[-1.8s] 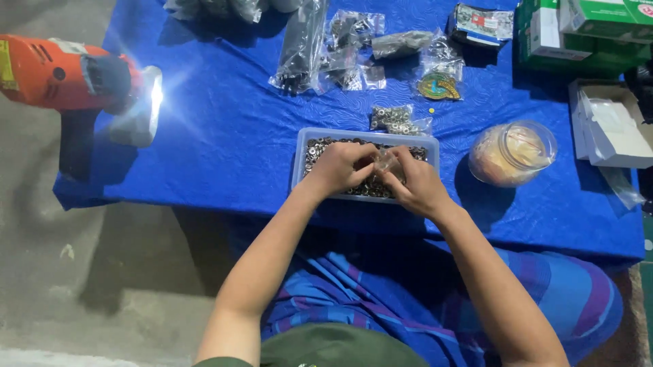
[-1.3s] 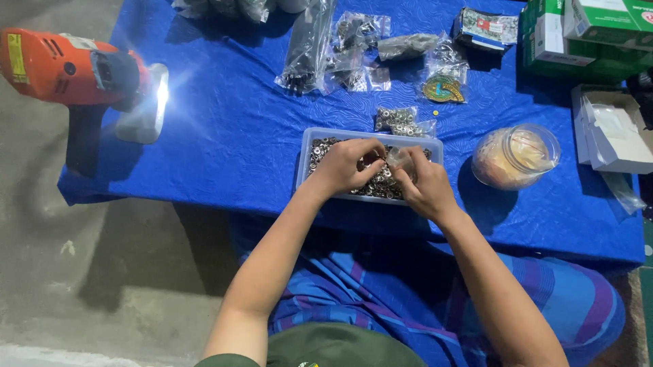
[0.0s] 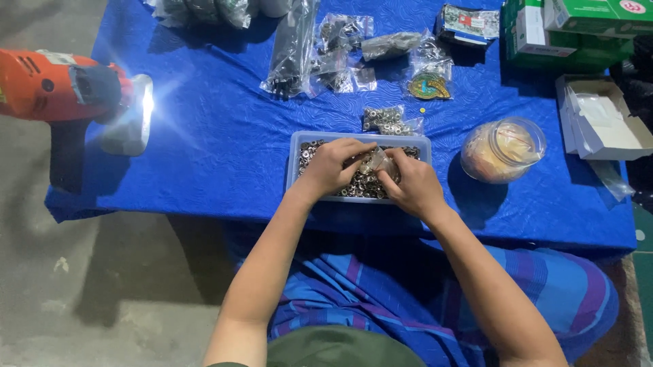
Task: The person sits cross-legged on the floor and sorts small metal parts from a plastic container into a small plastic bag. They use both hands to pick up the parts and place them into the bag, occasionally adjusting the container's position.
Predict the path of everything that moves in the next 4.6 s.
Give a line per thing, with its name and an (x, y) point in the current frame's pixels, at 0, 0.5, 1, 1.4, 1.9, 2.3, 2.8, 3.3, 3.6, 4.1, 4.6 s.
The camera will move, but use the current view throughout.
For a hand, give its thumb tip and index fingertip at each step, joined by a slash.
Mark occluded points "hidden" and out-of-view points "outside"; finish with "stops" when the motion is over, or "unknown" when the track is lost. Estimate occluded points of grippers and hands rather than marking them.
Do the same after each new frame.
small clear plastic bag: (381, 162) (378, 164) (388, 163) (387, 163) (426, 154) (423, 148) (426, 147) (416, 148) (403, 150) (392, 154) (388, 155)
left hand: (366, 156)/(373, 149) (374, 158)/(379, 147) (389, 159)/(397, 145) (384, 155)/(395, 141) (364, 149)/(369, 141) (365, 168)/(376, 150) (394, 187)/(397, 171) (390, 171)/(399, 163) (369, 161)/(382, 151) stops
right hand: (379, 171)/(385, 157) (376, 176)/(381, 155) (380, 169)/(389, 156) (380, 170)/(387, 156) (424, 156)/(422, 147) (424, 148)/(419, 133) (424, 144)/(422, 131) (414, 148)/(416, 137) (396, 155)/(396, 144) (387, 158)/(391, 150) (385, 161)/(390, 155)

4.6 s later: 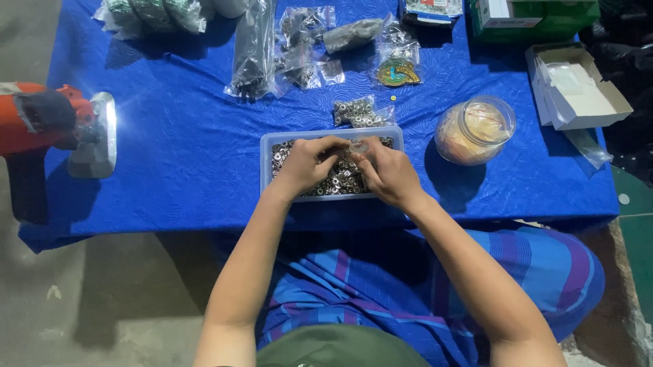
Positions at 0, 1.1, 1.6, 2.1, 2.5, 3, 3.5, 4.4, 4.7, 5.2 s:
small clear plastic bag: (357, 149) (354, 157) (356, 149) (359, 151) (353, 151) (353, 153) (384, 138) (366, 154) (358, 163) (351, 169)
left hand: (338, 156)/(349, 145) (344, 155)/(350, 147) (343, 158)/(347, 151) (344, 153)/(346, 142) (341, 146)/(341, 139) (344, 147)/(346, 135) (354, 179)/(356, 160) (347, 169)/(346, 157) (330, 167)/(331, 157) (325, 166)/(325, 160)
right hand: (354, 155)/(360, 149) (347, 162)/(351, 144) (358, 157)/(352, 138) (359, 158)/(358, 144) (350, 161)/(354, 144) (351, 161)/(355, 151) (375, 140)/(377, 136) (364, 166)/(360, 161) (365, 170)/(368, 170) (357, 172)/(355, 168)

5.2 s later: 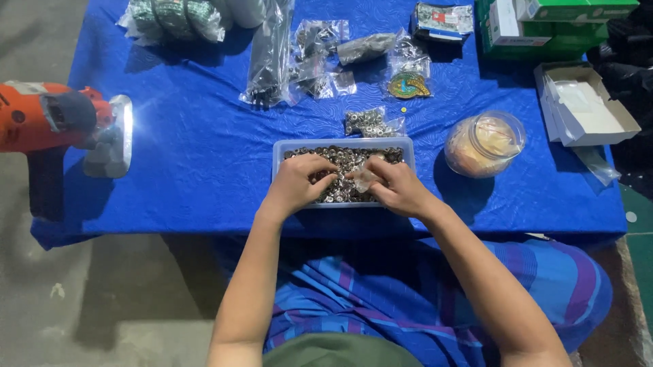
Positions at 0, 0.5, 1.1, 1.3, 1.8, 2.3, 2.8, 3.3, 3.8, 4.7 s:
small clear plastic bag: (362, 178) (361, 180) (360, 173) (367, 184) (372, 155) (371, 155) (365, 161) (365, 162) (374, 162) (367, 164)
left hand: (337, 175)/(337, 168) (339, 182)/(343, 177) (336, 178)/(339, 172) (337, 184)/(339, 179) (332, 174)/(334, 168) (335, 175)/(335, 171) (329, 169)/(328, 166) (331, 172)/(330, 169) (328, 165)/(328, 161) (354, 166)/(336, 115)
right hand: (369, 181)/(366, 177) (363, 182)/(352, 172) (361, 175)/(358, 179) (361, 182)/(352, 190) (373, 160)/(370, 168) (372, 160)/(366, 164) (368, 162)/(377, 172) (367, 163)/(373, 165) (373, 167)/(373, 158) (358, 176)/(357, 141)

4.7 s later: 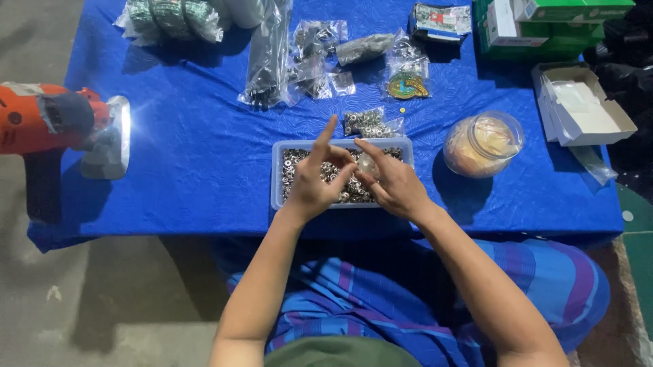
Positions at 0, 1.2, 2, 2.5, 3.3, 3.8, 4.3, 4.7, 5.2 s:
small clear plastic bag: (366, 164) (393, 149) (386, 147) (374, 160) (374, 164) (368, 171) (383, 159) (386, 154) (388, 141)
left hand: (353, 166)/(335, 115) (362, 180)/(362, 167) (359, 176)/(359, 165) (360, 168)/(359, 162) (359, 158)/(361, 157) (367, 162)/(368, 160) (357, 155)/(366, 145) (367, 179)/(372, 167) (360, 176)/(368, 163)
right hand: (357, 176)/(356, 141) (378, 152)/(383, 142) (376, 149)/(372, 144) (368, 168)/(380, 163) (363, 171)/(380, 165) (363, 180)/(370, 162) (373, 160)/(376, 156) (373, 159)/(381, 151) (371, 151)/(381, 151)

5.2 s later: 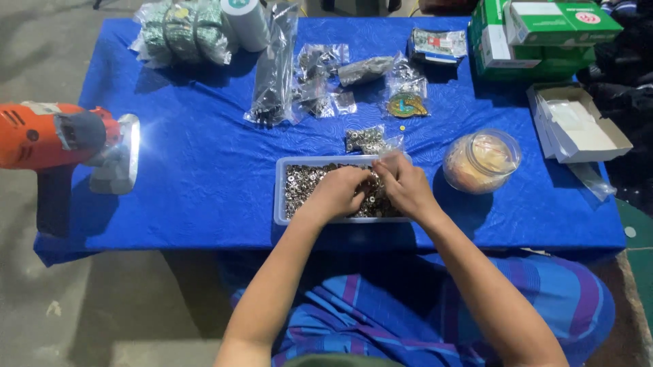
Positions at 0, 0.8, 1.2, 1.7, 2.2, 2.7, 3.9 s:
small clear plastic bag: (389, 158) (384, 169) (367, 181) (388, 167) (390, 166) (386, 170) (377, 177)
left hand: (362, 192)/(370, 178) (361, 186)/(369, 175) (359, 182)/(365, 170) (371, 190)/(370, 179) (370, 182)/(369, 176) (374, 180)/(373, 174) (370, 174)/(372, 171)
right hand: (373, 167)/(382, 167) (379, 170)/(387, 173) (369, 190)/(377, 189) (377, 174)/(385, 170) (372, 174)/(385, 178) (371, 177)/(385, 183) (366, 188)/(380, 175)

